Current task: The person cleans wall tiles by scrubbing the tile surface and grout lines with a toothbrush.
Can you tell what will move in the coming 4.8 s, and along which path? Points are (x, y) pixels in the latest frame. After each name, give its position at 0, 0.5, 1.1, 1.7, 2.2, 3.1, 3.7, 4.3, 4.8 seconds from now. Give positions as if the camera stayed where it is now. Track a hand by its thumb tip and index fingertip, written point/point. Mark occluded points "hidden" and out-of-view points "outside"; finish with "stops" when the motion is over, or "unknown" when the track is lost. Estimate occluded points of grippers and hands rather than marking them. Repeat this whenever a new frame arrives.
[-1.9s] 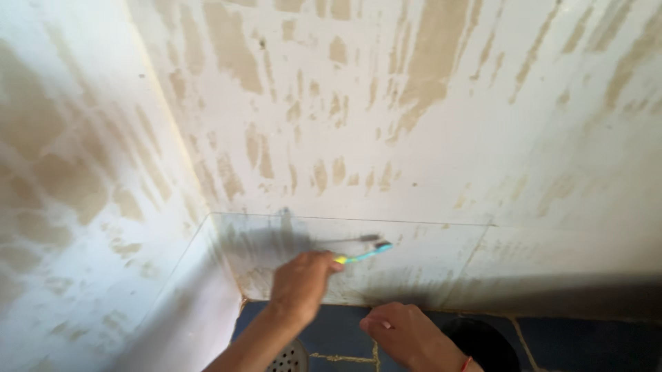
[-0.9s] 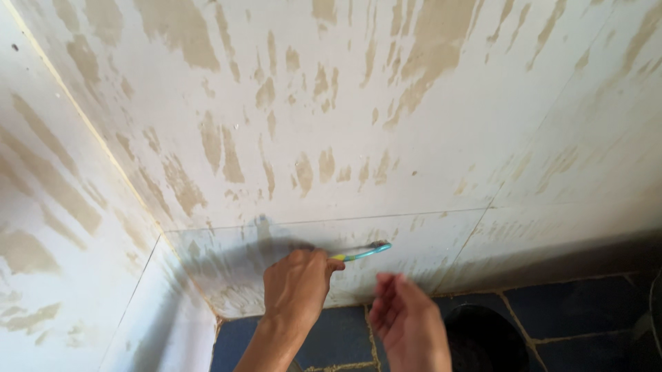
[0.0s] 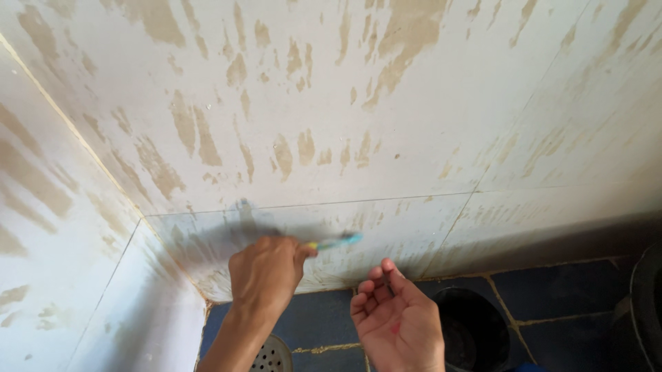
turquoise and yellow toothbrush: (316, 246) (318, 228) (321, 245) (326, 228) (340, 234) (337, 227) (282, 255) (259, 225) (233, 240)
left hand: (316, 245)/(297, 260) (309, 232)/(301, 249) (319, 245)/(300, 266) (313, 230)/(317, 242) (338, 237)/(322, 257) (332, 233)/(321, 251) (305, 330)/(299, 334) (179, 254)/(202, 257) (142, 259)/(161, 231)
right hand: (396, 272)/(383, 265) (413, 268)/(405, 262) (407, 266)/(398, 261) (414, 257)/(406, 257) (420, 259)/(409, 256) (426, 262)/(409, 259) (287, 263)/(290, 251) (269, 229)/(273, 235) (238, 245)/(242, 250)

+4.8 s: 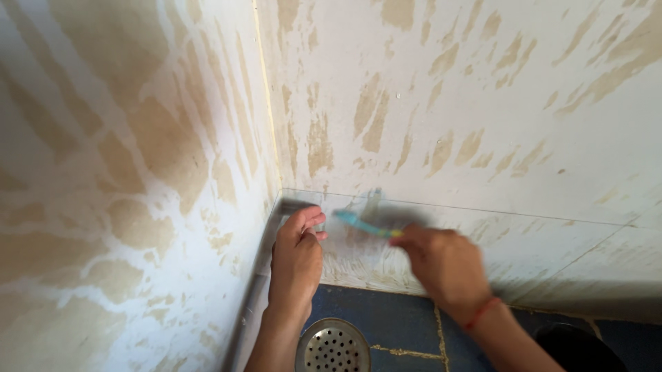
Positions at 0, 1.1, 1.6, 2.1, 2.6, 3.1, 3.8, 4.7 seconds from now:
turquoise and yellow toothbrush: (391, 234) (339, 219) (339, 203) (392, 212) (416, 207) (383, 201) (382, 207) (370, 233)
left hand: (308, 234)/(321, 211) (316, 268)/(318, 244) (308, 238)/(309, 225) (293, 212)/(281, 169) (290, 223)/(283, 174) (295, 224)/(291, 178) (299, 249)/(287, 205) (295, 258)/(274, 214)
right hand: (399, 239)/(396, 245) (341, 222)/(349, 226) (340, 206)/(357, 211) (398, 214)/(410, 215) (420, 208)/(428, 208) (389, 204)/(398, 206) (388, 210)/(395, 211) (368, 235)/(386, 237)

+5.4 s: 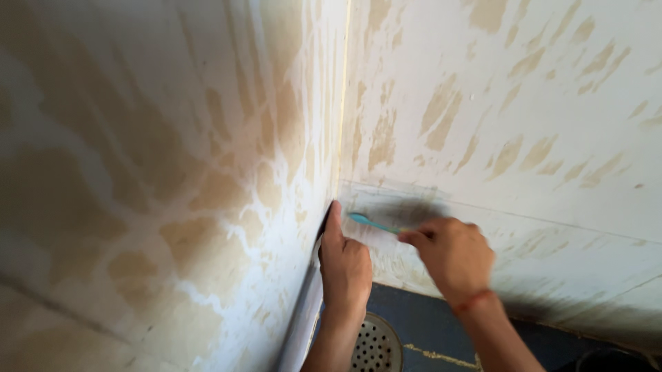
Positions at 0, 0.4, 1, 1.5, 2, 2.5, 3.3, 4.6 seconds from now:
turquoise and yellow toothbrush: (399, 234) (420, 232) (395, 219) (395, 234) (391, 247) (395, 246) (391, 235) (415, 231)
left hand: (353, 244)/(336, 204) (354, 249)/(336, 210) (348, 245)/(333, 206) (348, 260)/(334, 211) (371, 258)/(380, 251) (404, 244)/(415, 248) (384, 226)/(395, 236) (436, 237)/(443, 248)
right hand: (402, 233)/(410, 235) (425, 236)/(435, 239) (396, 225)/(414, 233) (397, 237)/(411, 241) (392, 248)/(402, 254) (406, 248)/(414, 247) (388, 238)/(410, 240) (441, 249)/(442, 247)

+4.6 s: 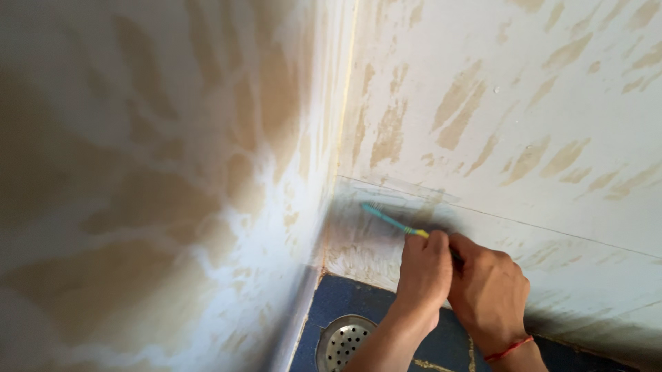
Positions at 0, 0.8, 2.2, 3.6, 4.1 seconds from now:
turquoise and yellow toothbrush: (418, 232) (409, 245) (437, 263) (462, 250) (472, 249)
left hand: (440, 240)/(447, 252) (428, 243)/(441, 256) (458, 262)/(472, 275) (481, 254)/(490, 265) (492, 251)/(496, 261)
right hand: (446, 255)/(447, 252) (432, 257)/(433, 261) (465, 272)/(472, 285) (492, 270)/(490, 267) (505, 266)/(500, 262)

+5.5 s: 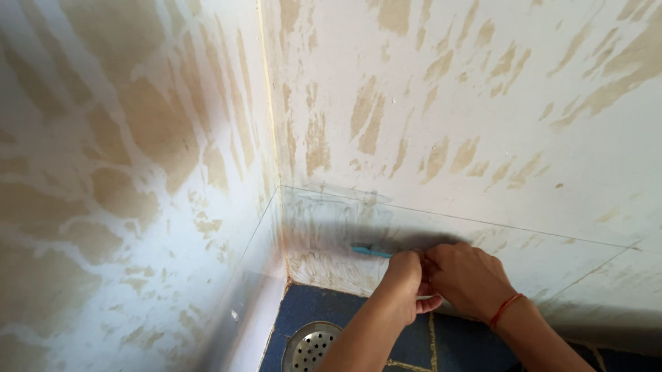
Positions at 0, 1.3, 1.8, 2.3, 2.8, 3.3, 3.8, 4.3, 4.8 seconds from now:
turquoise and yellow toothbrush: (404, 258) (389, 233) (410, 232) (405, 226) (397, 227) (365, 216) (343, 214) stops
left hand: (423, 255)/(439, 264) (406, 230)/(415, 254) (421, 228)/(432, 246) (421, 228)/(423, 232) (413, 239)/(412, 240) (379, 216)/(386, 248) (356, 210)/(368, 232) (359, 209)/(370, 240) (355, 214)/(359, 229)
right hand: (432, 272)/(431, 274) (412, 248)/(418, 250) (438, 246)/(435, 256) (427, 245)/(427, 250) (414, 253)/(420, 249) (387, 237)/(392, 240) (368, 227)/(371, 236) (364, 233)/(370, 232) (366, 234)/(371, 229)

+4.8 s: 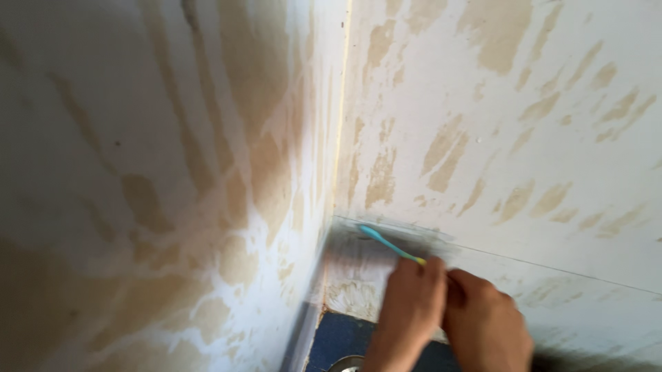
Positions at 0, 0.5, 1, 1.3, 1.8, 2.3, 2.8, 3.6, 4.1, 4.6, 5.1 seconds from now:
turquoise and yellow toothbrush: (419, 260) (426, 269) (407, 272) (402, 279) (401, 281) (392, 289) (384, 293) (392, 292) (414, 283) stops
left hand: (432, 259)/(431, 274) (445, 286)/(440, 286) (428, 294)/(425, 285) (419, 283)/(419, 285) (420, 290)/(420, 290) (403, 283)/(413, 299) (393, 287)/(405, 300) (404, 288)/(420, 309) (423, 285)/(438, 306) (431, 288)/(443, 309) (429, 292)/(439, 312)
right hand: (445, 283)/(446, 275) (455, 291)/(453, 283) (435, 296)/(433, 289) (429, 294)/(429, 295) (429, 296)/(427, 294) (420, 302)/(421, 303) (409, 302)/(411, 305) (416, 305)/(419, 311) (441, 303)/(442, 308) (447, 308)/(445, 311) (441, 306)/(442, 313)

